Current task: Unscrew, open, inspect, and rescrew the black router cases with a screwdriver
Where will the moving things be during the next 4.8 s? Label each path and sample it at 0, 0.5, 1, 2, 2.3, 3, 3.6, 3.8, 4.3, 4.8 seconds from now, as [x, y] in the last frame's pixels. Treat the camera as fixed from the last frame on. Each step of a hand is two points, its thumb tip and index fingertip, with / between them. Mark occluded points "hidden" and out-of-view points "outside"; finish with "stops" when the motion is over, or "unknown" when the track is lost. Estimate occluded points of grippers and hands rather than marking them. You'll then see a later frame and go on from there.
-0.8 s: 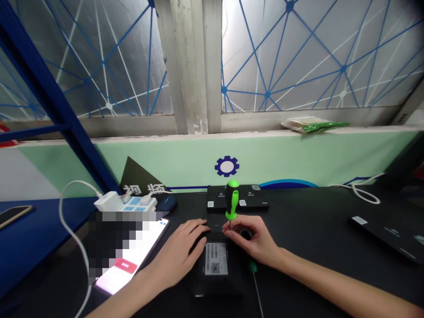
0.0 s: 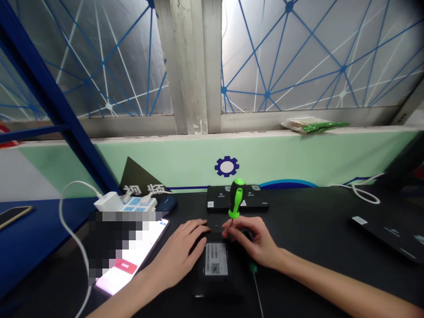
black router case with white label: [216, 263] [216, 264] [216, 264] [216, 264] [216, 264] [216, 264] [214, 275] [212, 274] [211, 267] [213, 261]
lime green and black screwdriver: [234, 214] [236, 215] [235, 214] [245, 208] [249, 215] [252, 238] [259, 224] [258, 223] [265, 224] [269, 216]
left hand: [206, 238]/[212, 231] [206, 240]/[212, 231] [206, 239]/[212, 232] [206, 239]/[212, 232] [205, 240]/[211, 230] [205, 240]/[216, 232] [208, 245]/[193, 249] [205, 244]/[206, 240] [200, 238]/[203, 233] [201, 235]/[202, 235]
right hand: [231, 230]/[224, 230] [227, 234]/[234, 235] [232, 229]/[226, 234] [237, 224]/[232, 224] [236, 221]/[227, 222] [236, 228]/[230, 247] [243, 210]/[234, 227] [243, 209]/[235, 228] [248, 209]/[244, 232] [250, 204]/[250, 231]

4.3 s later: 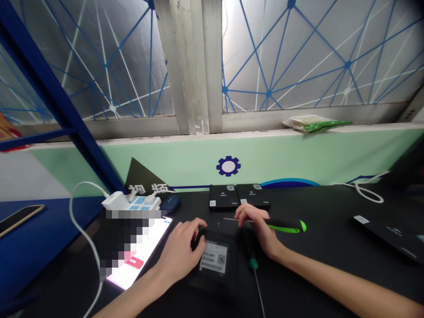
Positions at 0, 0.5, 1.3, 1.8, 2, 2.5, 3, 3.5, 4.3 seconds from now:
lime green and black screwdriver: [265, 223] [269, 215] [237, 218] [229, 224] [231, 222] [233, 223] stops
right hand: [248, 208]/[244, 230] [250, 204]/[250, 229] [217, 213]/[233, 233] [219, 241]/[230, 239] [225, 241]/[232, 243] [229, 237]/[231, 242] [226, 239]/[233, 241] [228, 238]/[231, 243] [231, 238]/[226, 245]

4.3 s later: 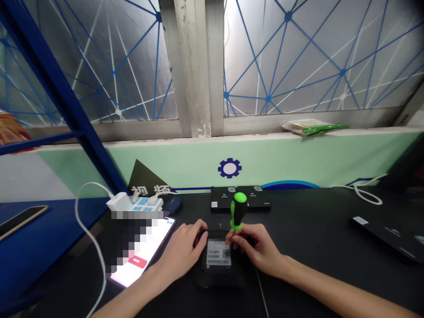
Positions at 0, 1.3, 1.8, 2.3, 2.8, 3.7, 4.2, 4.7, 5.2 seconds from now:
lime green and black screwdriver: [236, 224] [238, 221] [238, 227] [240, 224] [239, 222] [240, 223] [237, 221] [238, 221] [249, 219]
right hand: [234, 237]/[229, 244] [232, 236]/[233, 241] [231, 239]/[231, 243] [230, 238]/[236, 239] [232, 235]/[232, 240] [230, 237]/[237, 238] [233, 235]/[231, 238] [235, 235]/[230, 236] [241, 229]/[234, 233]

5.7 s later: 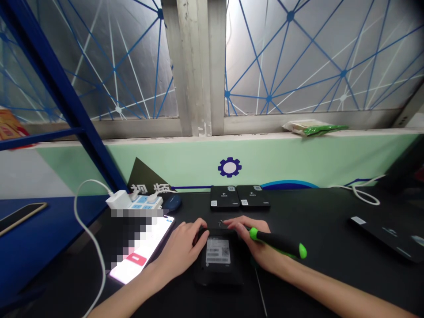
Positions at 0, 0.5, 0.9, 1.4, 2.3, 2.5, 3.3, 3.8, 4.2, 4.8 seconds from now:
black router case with white label: [219, 256] [219, 257] [219, 257] [219, 258] [219, 269] [219, 273] [221, 264] [222, 256] stops
lime green and black screwdriver: [254, 234] [249, 239] [249, 239] [253, 238] [262, 203] [261, 209] [264, 234] [262, 236] [262, 236] [261, 240]
left hand: [208, 231]/[208, 233] [208, 232]/[214, 222] [209, 232]/[216, 225] [210, 235]/[211, 223] [215, 245]/[211, 241] [216, 256]/[208, 251] [223, 273]/[222, 241] [221, 261]/[223, 235] [221, 277]/[221, 235] [222, 284]/[222, 234]
right hand: [236, 225]/[229, 232] [230, 231]/[226, 236] [230, 232]/[223, 236] [233, 228]/[228, 237] [251, 199]/[253, 205] [250, 209]/[260, 215] [257, 230]/[273, 238] [254, 230]/[272, 241] [253, 231]/[271, 240] [251, 252]/[267, 261]

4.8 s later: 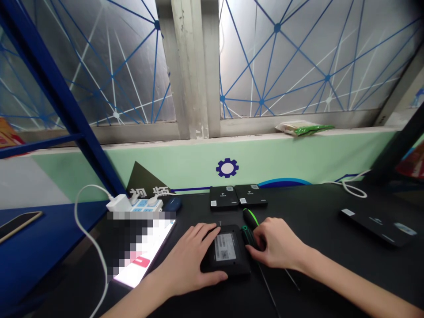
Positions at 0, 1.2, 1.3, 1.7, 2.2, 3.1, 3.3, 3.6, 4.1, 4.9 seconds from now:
dark green and black screwdriver: [255, 254] [256, 204] [255, 204] [255, 204] [254, 205] [233, 205] [226, 205] [225, 205] [230, 203] [239, 201]
right hand: [252, 246]/[267, 253] [256, 201]/[260, 205] [256, 202]/[256, 202] [255, 202]/[254, 200] [253, 204]/[254, 200] [233, 204]/[239, 198] [223, 203]/[226, 193] [222, 206]/[224, 195] [216, 181]/[226, 190] [228, 176]/[237, 183]

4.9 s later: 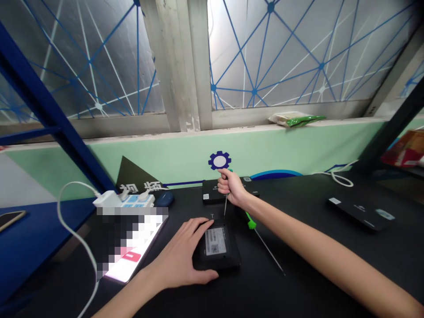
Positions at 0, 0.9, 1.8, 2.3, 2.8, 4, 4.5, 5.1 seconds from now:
dark green and black screwdriver: [227, 194] [221, 200] [226, 197] [226, 198] [225, 200] [238, 200] [239, 220] [238, 233]
left hand: [214, 276]/[214, 223] [214, 276]/[215, 224] [206, 286]/[216, 228] [204, 285]/[215, 231] [203, 286]/[215, 232] [208, 246]/[213, 226] [189, 227]/[188, 236] [189, 234]/[186, 245]
right hand: [218, 169]/[227, 177] [205, 178]/[219, 186] [216, 176]/[225, 181] [215, 178]/[225, 182] [216, 180]/[225, 185] [223, 174]/[231, 184] [222, 200]/[231, 210] [221, 211]/[229, 220]

